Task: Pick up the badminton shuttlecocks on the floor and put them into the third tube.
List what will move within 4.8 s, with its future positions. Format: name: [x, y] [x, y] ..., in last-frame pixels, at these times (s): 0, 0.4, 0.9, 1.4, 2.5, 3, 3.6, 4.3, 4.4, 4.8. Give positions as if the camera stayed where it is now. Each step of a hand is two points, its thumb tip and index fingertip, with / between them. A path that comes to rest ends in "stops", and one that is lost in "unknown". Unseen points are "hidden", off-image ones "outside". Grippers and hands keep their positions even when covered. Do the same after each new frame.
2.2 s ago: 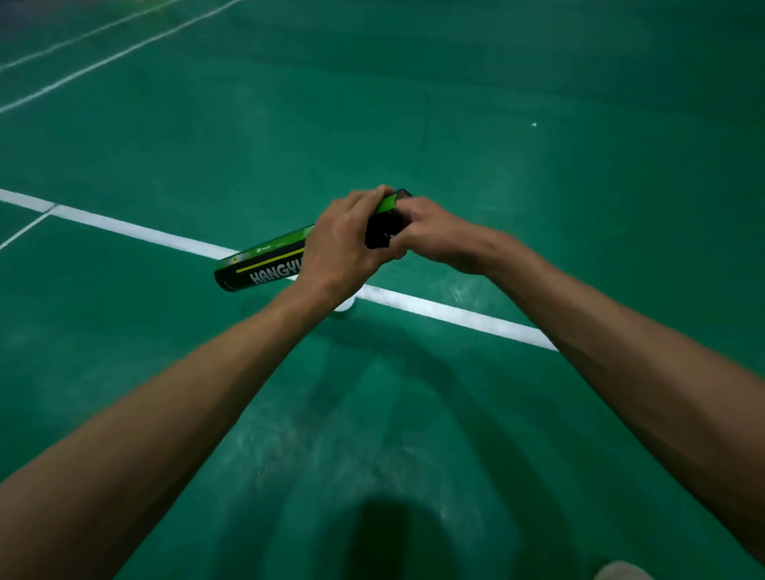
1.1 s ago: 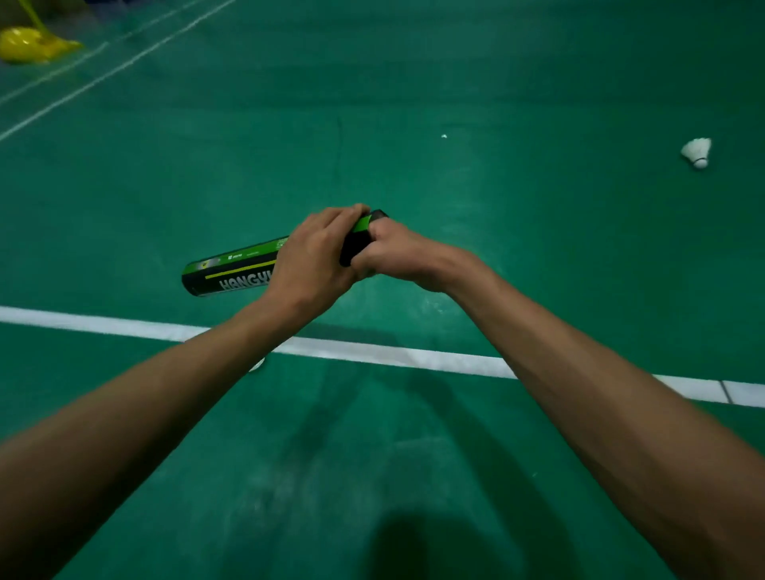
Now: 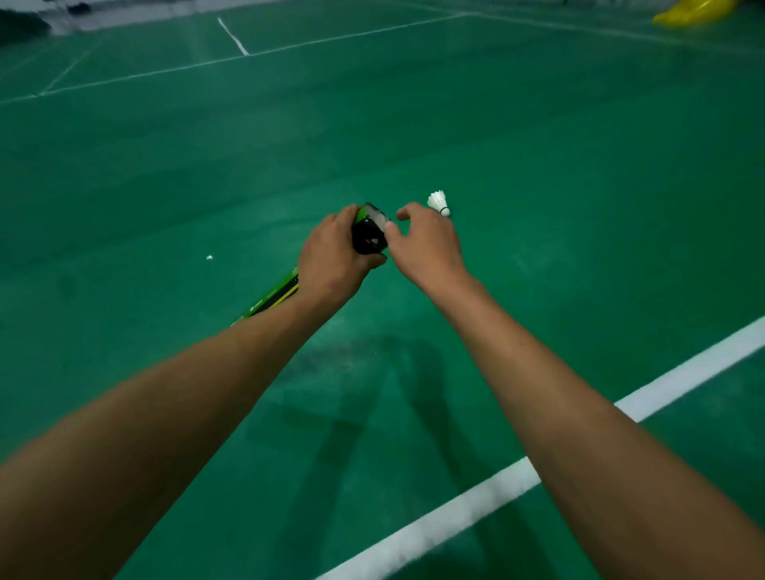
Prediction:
black and green shuttlecock tube: [308, 275] [301, 176] [230, 153] [319, 139] [380, 160] [462, 131] [617, 113] outside outside outside
white feather shuttlecock: [439, 203] [439, 203] [439, 203] hidden [455, 145] hidden hidden hidden hidden hidden
left hand: [386, 258]/[363, 224] [357, 176]/[340, 147] [314, 136]/[306, 102] [384, 137]/[375, 119] [424, 159]/[417, 145] [513, 127]/[510, 109] [669, 126]/[681, 97] outside outside outside
right hand: [388, 221]/[400, 217] [358, 134]/[379, 130] [357, 131]/[369, 126] [406, 141]/[406, 138] [461, 137]/[459, 140] [542, 73]/[519, 103] [711, 55]/[683, 97] outside outside outside

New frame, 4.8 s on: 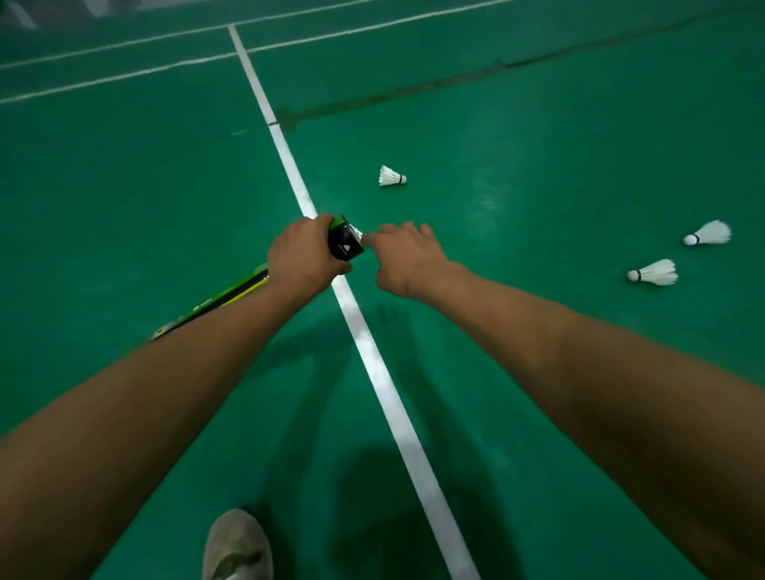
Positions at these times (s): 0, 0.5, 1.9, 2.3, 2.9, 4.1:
black and green shuttlecock tube: [258, 287] [218, 267] [381, 178] [409, 162] [440, 147] [389, 138]
white feather shuttlecock: [356, 233] hidden [433, 153] hidden hidden hidden
left hand: [349, 268]/[332, 239] [295, 248]/[286, 229] [430, 180]/[420, 161] [475, 169]/[470, 146] [496, 171]/[506, 138] [439, 158]/[449, 128]
right hand: [388, 269]/[371, 244] [319, 233]/[312, 226] [444, 131]/[437, 157] [468, 118]/[458, 145] [504, 118]/[494, 148] [444, 112]/[435, 131]

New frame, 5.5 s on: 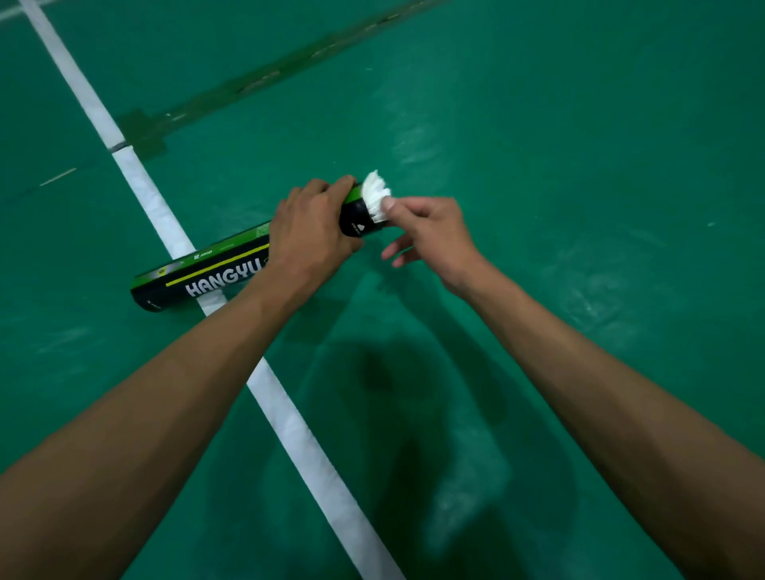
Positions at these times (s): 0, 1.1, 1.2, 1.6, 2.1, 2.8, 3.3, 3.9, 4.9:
black and green shuttlecock tube: [263, 252] [679, 234] [660, 229] [697, 191] outside outside outside outside outside
left hand: [361, 241]/[351, 185] outside outside outside outside outside outside outside outside
right hand: [386, 204]/[378, 214] outside outside outside outside outside outside outside outside

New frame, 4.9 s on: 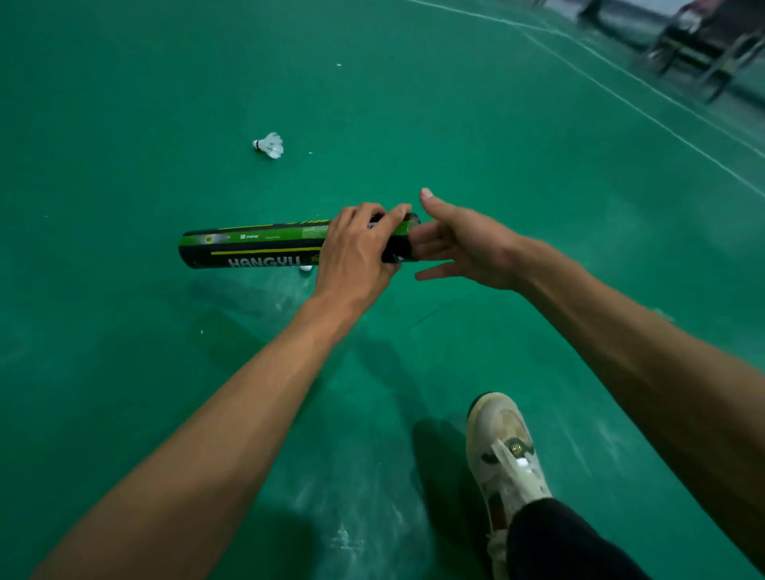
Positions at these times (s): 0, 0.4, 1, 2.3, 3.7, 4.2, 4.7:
black and green shuttlecock tube: [300, 244] [150, 264] [123, 262] [114, 90] [261, 94] [206, 93] [156, 83]
left hand: [391, 263]/[396, 208] [260, 277]/[240, 221] [220, 260]/[203, 203] [233, 144]/[241, 99] [325, 115]/[337, 83] [276, 104]/[274, 58] [229, 113]/[224, 62]
right hand: [420, 196]/[403, 247] [243, 208]/[241, 261] [196, 197]/[195, 230] [266, 101]/[256, 119] [326, 85]/[315, 104] [319, 101]/[316, 106] [282, 138]/[287, 129]

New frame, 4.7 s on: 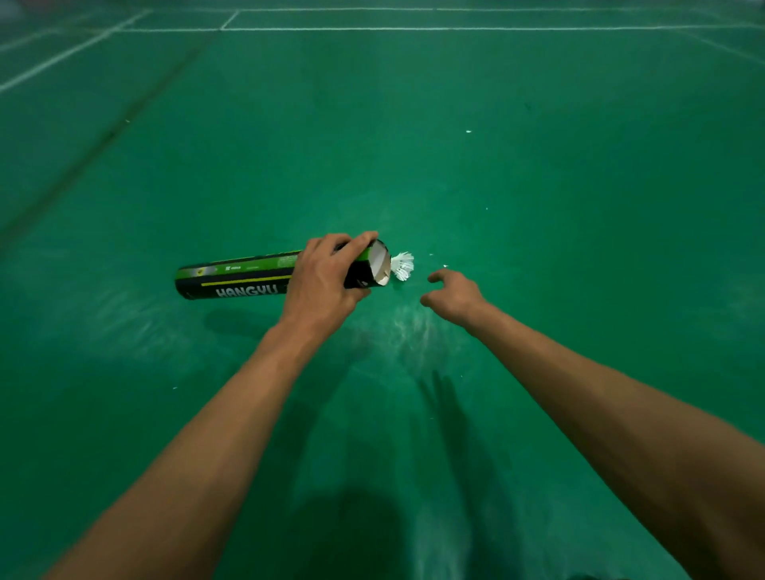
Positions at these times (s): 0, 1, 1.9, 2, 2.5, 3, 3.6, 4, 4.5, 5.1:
black and green shuttlecock tube: [285, 274] [289, 250] [218, 268] [216, 272] [155, 292] [196, 251] [206, 249] [217, 263] [260, 253] [334, 175]
white feather shuttlecock: [400, 265] [400, 256] [321, 240] [306, 246] [265, 260] hidden hidden hidden hidden hidden
left hand: [365, 291]/[365, 232] [337, 274]/[333, 235] [290, 276]/[283, 228] [289, 280]/[281, 231] [250, 292]/[233, 234] [280, 270]/[279, 208] [292, 277]/[299, 232] [300, 297]/[313, 245] [312, 302]/[333, 240] [376, 220]/[403, 170]
right hand: [426, 300]/[430, 278] [392, 268]/[395, 263] [358, 262]/[335, 250] [338, 279]/[310, 266] [301, 264]/[283, 257] [287, 282]/[273, 268] [291, 222]/[288, 247] [322, 227]/[296, 254] [331, 251]/[313, 255] [412, 170]/[379, 192]

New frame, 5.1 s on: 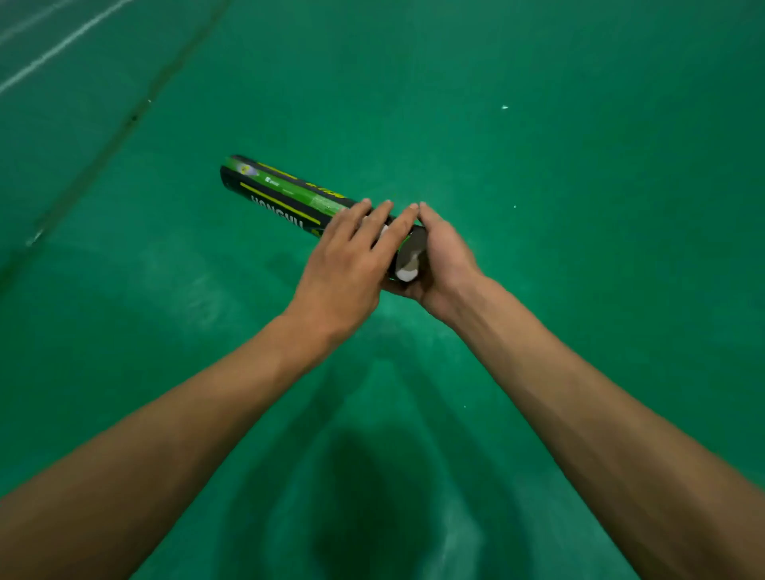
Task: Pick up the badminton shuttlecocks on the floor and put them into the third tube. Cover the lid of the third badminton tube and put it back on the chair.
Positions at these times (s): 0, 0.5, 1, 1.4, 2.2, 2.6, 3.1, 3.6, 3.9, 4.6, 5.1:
black and green shuttlecock tube: [323, 214] outside hidden hidden hidden hidden hidden hidden hidden hidden hidden
left hand: [365, 268]/[399, 210] outside unknown
right hand: [411, 205]/[377, 223] outside unknown

